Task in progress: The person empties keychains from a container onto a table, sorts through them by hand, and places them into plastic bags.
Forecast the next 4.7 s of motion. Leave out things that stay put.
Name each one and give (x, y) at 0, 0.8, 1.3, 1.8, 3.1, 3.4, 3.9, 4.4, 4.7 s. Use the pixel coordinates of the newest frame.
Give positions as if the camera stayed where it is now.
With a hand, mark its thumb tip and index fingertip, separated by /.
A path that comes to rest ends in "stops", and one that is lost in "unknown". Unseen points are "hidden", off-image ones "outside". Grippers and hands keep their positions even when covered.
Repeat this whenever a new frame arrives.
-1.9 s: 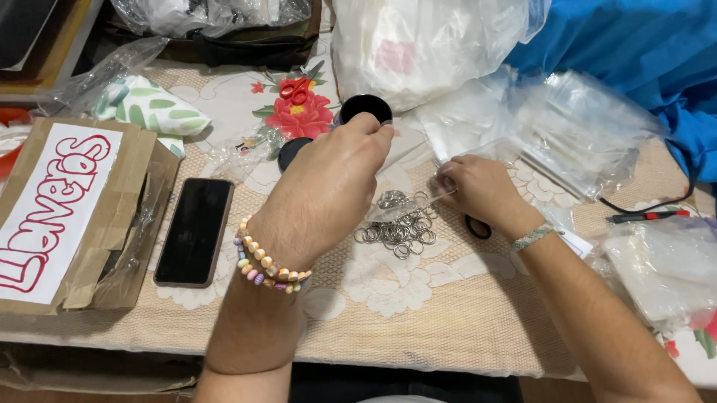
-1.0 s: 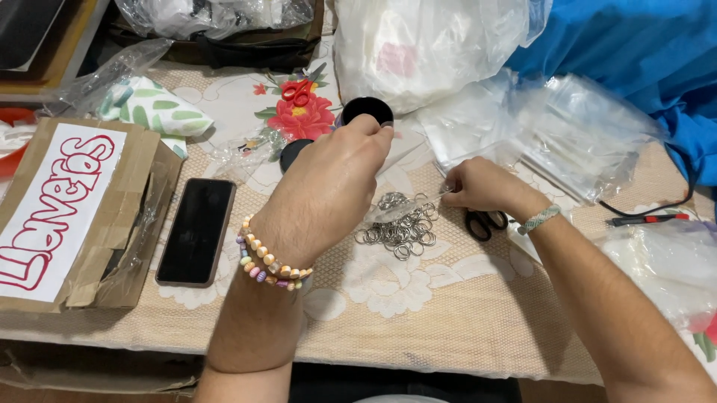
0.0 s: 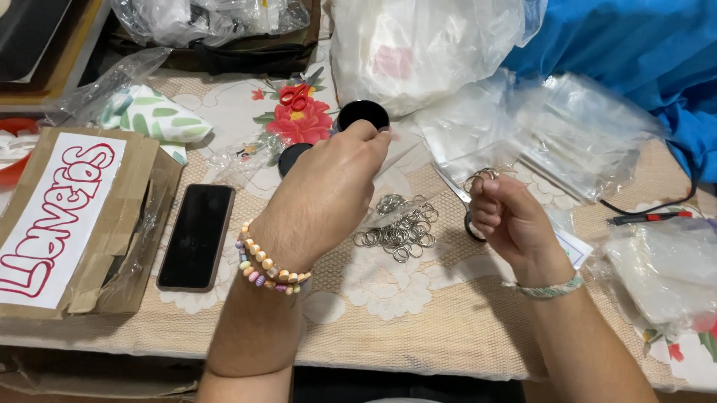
small bunch of metal key rings: (482, 179) (439, 149) (435, 151) (426, 153) (422, 155) (412, 154) hidden hidden hidden
left hand: (353, 172)/(381, 149) (355, 171)/(375, 165) (357, 172)/(379, 161) (354, 170)/(372, 167) (354, 170)/(371, 166) (354, 170)/(373, 166) (353, 164)/(369, 158) stops
right hand: (482, 184)/(476, 193) (421, 176)/(418, 181) (423, 180)/(395, 175) (422, 184)/(404, 172) (424, 194)/(420, 173) (414, 191)/(412, 168) (413, 248)/(413, 232) (415, 236)/(393, 228) (410, 238)/(414, 237)

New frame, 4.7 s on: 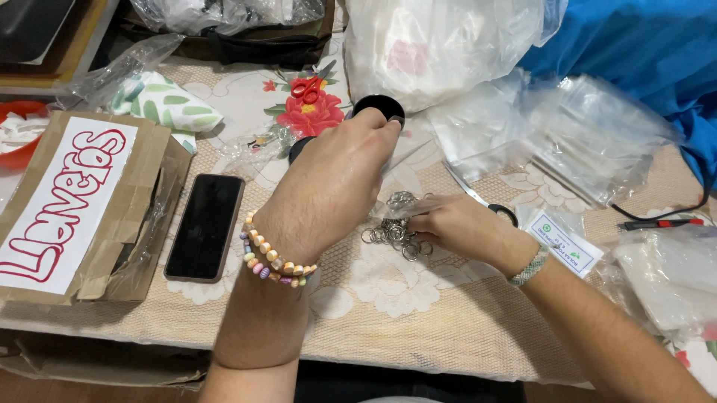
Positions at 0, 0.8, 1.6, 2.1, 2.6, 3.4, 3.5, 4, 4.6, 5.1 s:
clear plastic bag of key rings: (389, 187) (393, 186) (388, 188) (387, 189) (387, 190) (401, 190) (400, 196) (376, 217) stops
small bunch of metal key rings: (414, 236) (446, 191) hidden hidden hidden hidden hidden hidden hidden hidden
handful of metal key rings: hidden hidden hidden hidden (427, 217) (454, 204) (456, 201) (496, 214) (462, 264) (459, 267)
left hand: (363, 159)/(380, 158) (361, 166)/(381, 159) (358, 158)/(374, 155) (363, 161)/(373, 164) (361, 160)/(373, 163) (401, 174)/(389, 182) (418, 179)/(403, 166) (467, 320)/(480, 347) (452, 239)/(469, 239) (447, 246)/(467, 241)
right hand: (416, 236)/(420, 236) (440, 179)/(438, 180) (476, 177)/(479, 179) (419, 222)/(417, 205) (421, 219)/(417, 207) (460, 205)/(450, 203) (464, 200)/(451, 201) (491, 224)/(476, 211) (467, 267)/(463, 258) (471, 267)/(466, 261)

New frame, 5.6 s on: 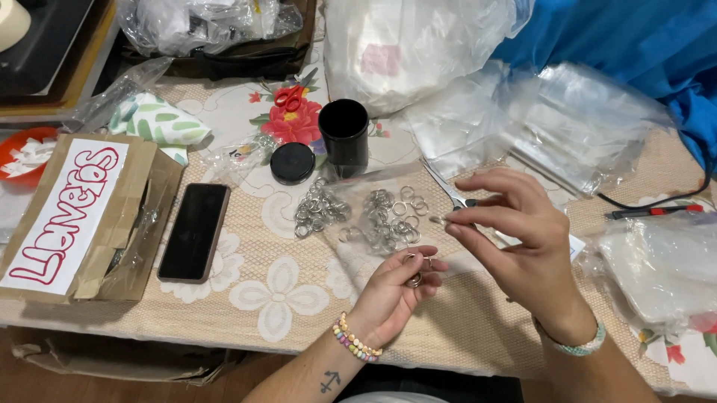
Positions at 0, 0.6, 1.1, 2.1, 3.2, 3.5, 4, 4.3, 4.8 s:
clear plastic bag of key rings: (351, 215) (351, 215) (351, 215) (351, 215) (351, 215) (351, 215) (351, 215) (351, 215) (376, 205)
handful of metal key rings: (416, 272) (418, 293) (414, 310) (420, 309) (426, 328) (410, 182) (433, 195) (434, 209) (408, 184)
left hand: (423, 257)/(433, 253) (433, 275)/(441, 286) (420, 272)/(441, 293) (430, 271)/(431, 302) (443, 321)/(452, 340) (432, 189)/(434, 198) (451, 196)/(438, 215) (435, 216)/(411, 220) (384, 188)/(359, 203)
right hand: (449, 225)/(449, 215) (444, 292)/(446, 278) (448, 240)/(445, 232) (433, 308)/(423, 294) (392, 221)/(397, 215) (413, 193)/(422, 205) (438, 216)/(447, 198) (437, 228)/(444, 225) (407, 188)/(401, 184)

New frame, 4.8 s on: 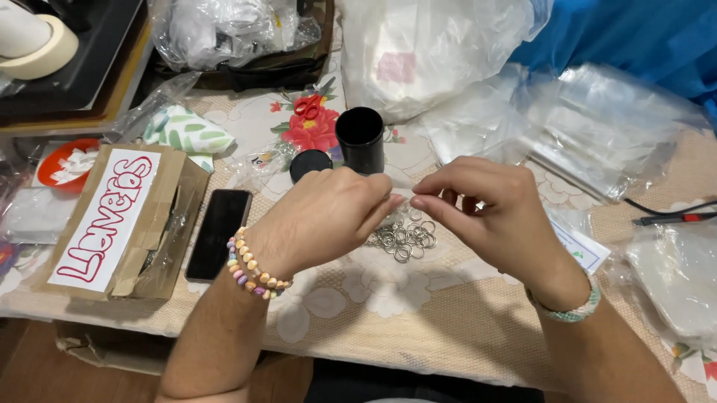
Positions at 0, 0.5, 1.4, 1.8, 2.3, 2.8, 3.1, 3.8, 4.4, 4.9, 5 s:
clear plastic bag of key rings: (390, 213) (388, 210) (384, 205) (379, 208) (336, 190) (282, 187) (303, 207) stops
handful of metal key rings: (420, 193) (394, 170) hidden hidden hidden hidden hidden hidden hidden hidden hidden
few silver split rings: hidden hidden hidden hidden hidden hidden (375, 279) (420, 241) (406, 231) (367, 212) (370, 217)
left hand: (395, 197)/(372, 211) (390, 195)/(371, 198) (390, 214)/(365, 216) (380, 186)/(362, 187) (292, 149)/(285, 171) (221, 116)/(220, 153) (375, 250)/(387, 262) (374, 201)/(436, 211) (394, 215)/(428, 213) (365, 189)/(382, 184) (367, 194)/(381, 186)
right hand: (418, 198)/(412, 194) (384, 182)/(394, 156) (410, 202)/(410, 197) (399, 189)/(390, 170) (364, 161)/(367, 158) (311, 123)/(315, 127) (353, 138)/(353, 101) (419, 254)/(418, 248) (396, 240)/(398, 233) (414, 263)/(416, 255) (416, 260)/(419, 254)

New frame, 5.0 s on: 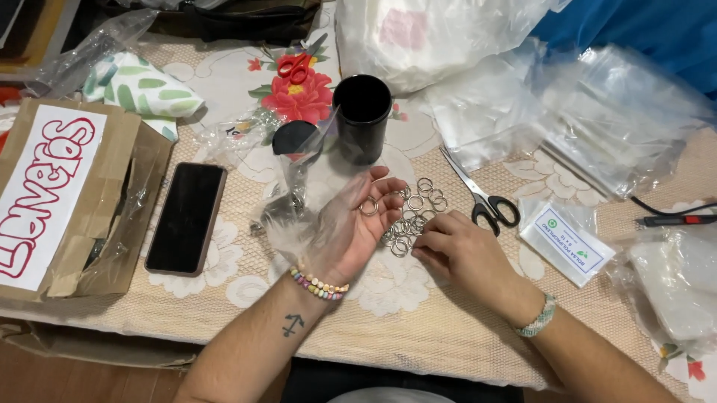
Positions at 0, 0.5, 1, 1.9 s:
few silver split rings: (370, 206) (394, 228) (370, 224) (400, 253)
left hand: (367, 180)/(384, 172) (390, 196)/(416, 201) (380, 181)/(391, 194) (415, 206)/(426, 245)
right hand: (418, 255)/(421, 248) (406, 220)/(406, 216) (433, 247)/(443, 239) (437, 242)/(442, 233)

